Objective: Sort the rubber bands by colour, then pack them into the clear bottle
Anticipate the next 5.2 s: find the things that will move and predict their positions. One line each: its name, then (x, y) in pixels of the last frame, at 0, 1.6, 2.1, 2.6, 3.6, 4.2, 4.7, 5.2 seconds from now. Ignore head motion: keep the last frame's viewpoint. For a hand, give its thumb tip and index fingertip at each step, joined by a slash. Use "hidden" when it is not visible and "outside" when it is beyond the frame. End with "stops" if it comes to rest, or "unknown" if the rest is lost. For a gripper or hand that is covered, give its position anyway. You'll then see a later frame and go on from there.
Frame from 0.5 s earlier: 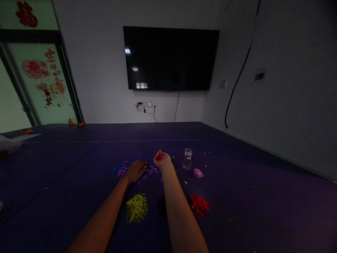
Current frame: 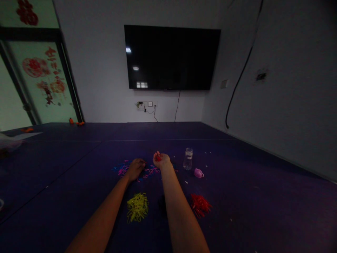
bunch of red rubber bands: (158, 157) (156, 158) (154, 160) (157, 154) (197, 188) hidden hidden hidden
left hand: (145, 164)/(147, 165) (145, 165)/(147, 165) (147, 162)/(151, 156) (138, 158)/(139, 153) (123, 172)/(128, 170) stops
right hand: (160, 155)/(159, 151) (157, 156)/(156, 152) (155, 157)/(154, 153) (157, 150)/(158, 151) (199, 175)/(192, 186) (197, 183)/(185, 182) (199, 179)/(190, 177) (201, 190)/(197, 191)

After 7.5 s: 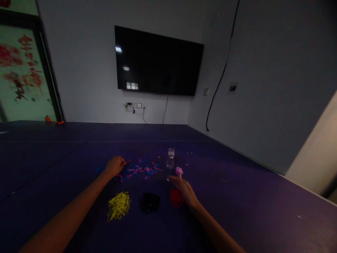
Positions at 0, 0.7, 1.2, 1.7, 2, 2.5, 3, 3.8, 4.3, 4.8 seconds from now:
left hand: (124, 163)/(125, 166) (131, 162)/(133, 163) (175, 192)/(176, 193) (140, 187)/(143, 188) (114, 188)/(119, 186) (128, 213)/(132, 189) (129, 219)/(135, 194) (129, 221)/(133, 194) (129, 216)/(133, 193) (122, 155)/(122, 158)
right hand: (180, 176)/(169, 179) (184, 173)/(173, 176) (186, 173)/(174, 176) (181, 177)/(169, 182) (181, 177)/(169, 181) (165, 204)/(162, 194) (165, 199)/(163, 190) (165, 201)/(163, 187) (165, 201)/(164, 185) (157, 163)/(154, 161)

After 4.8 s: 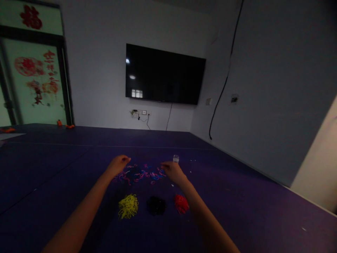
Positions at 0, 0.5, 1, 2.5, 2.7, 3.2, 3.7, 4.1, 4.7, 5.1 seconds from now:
bunch of pink-purple rubber bands: hidden hidden hidden hidden hidden hidden hidden (152, 161) (144, 161) (138, 164)
left hand: (130, 159)/(130, 162) (130, 155)/(128, 161) (126, 151)/(123, 156) (130, 151)/(128, 157) (130, 152)/(127, 158) (131, 152)/(128, 158) (132, 154)/(129, 159) (136, 155)/(139, 157) (140, 162)/(143, 157) (136, 160)/(139, 154)
right hand: (163, 168)/(160, 167) (156, 184)/(154, 180) (155, 185)/(153, 182) (155, 173)/(155, 174) (156, 172)/(156, 171) (156, 175)/(156, 174) (155, 173)/(155, 174) (152, 163)/(150, 164) (147, 162)/(144, 161) (150, 157)/(145, 156)

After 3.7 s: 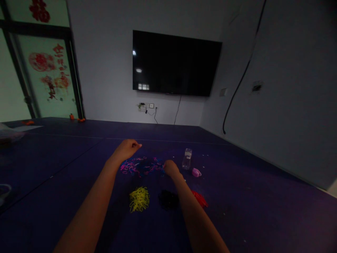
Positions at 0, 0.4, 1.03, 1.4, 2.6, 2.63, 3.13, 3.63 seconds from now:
bunch of pink-purple rubber bands: hidden (162, 155) (155, 154) (148, 156) (150, 159) (149, 160) (137, 151) (137, 150)
left hand: (142, 146)/(138, 151) (146, 147)/(148, 149) (149, 154)/(153, 149) (146, 153)/(149, 146) (149, 153)/(152, 150) (150, 153)/(154, 150) (134, 148)/(139, 142) (135, 147)/(139, 142)
right hand: (165, 166)/(164, 167) (162, 156)/(160, 157) (157, 154)/(154, 154) (161, 150)/(155, 148) (155, 157)/(154, 157) (153, 157)/(152, 156) (158, 165)/(151, 160) (157, 168)/(152, 165)

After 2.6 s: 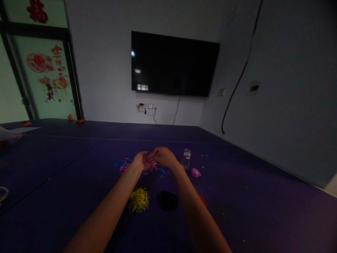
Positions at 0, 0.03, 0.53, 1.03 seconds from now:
bunch of pink-purple rubber bands: (149, 160) (148, 160) (136, 151) (137, 151)
left hand: (148, 153)/(152, 150) (149, 153)/(153, 150) (134, 148)/(139, 143) (134, 148)/(139, 142)
right hand: (154, 157)/(153, 157) (152, 157)/(151, 157) (158, 165)/(151, 160) (156, 168)/(151, 166)

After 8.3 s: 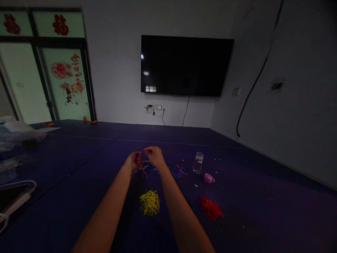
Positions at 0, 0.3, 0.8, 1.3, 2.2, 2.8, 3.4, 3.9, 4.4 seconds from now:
bunch of pink-purple rubber bands: (139, 160) (136, 166) (131, 178) (124, 195) stops
left hand: (143, 150)/(146, 153) (138, 166)/(132, 172) (136, 188)/(131, 194) (130, 182)/(123, 189) (126, 207)/(121, 190) (124, 181)/(119, 187) (128, 183)/(120, 195) (125, 179)/(121, 188) (125, 178)/(120, 189)
right hand: (148, 153)/(142, 151) (151, 152)/(147, 151) (149, 160)/(144, 161) (150, 171)/(147, 170) (149, 172)/(147, 170) (143, 171)/(145, 170) (144, 170)/(145, 169) (146, 163)/(145, 164) (146, 170)/(144, 171)

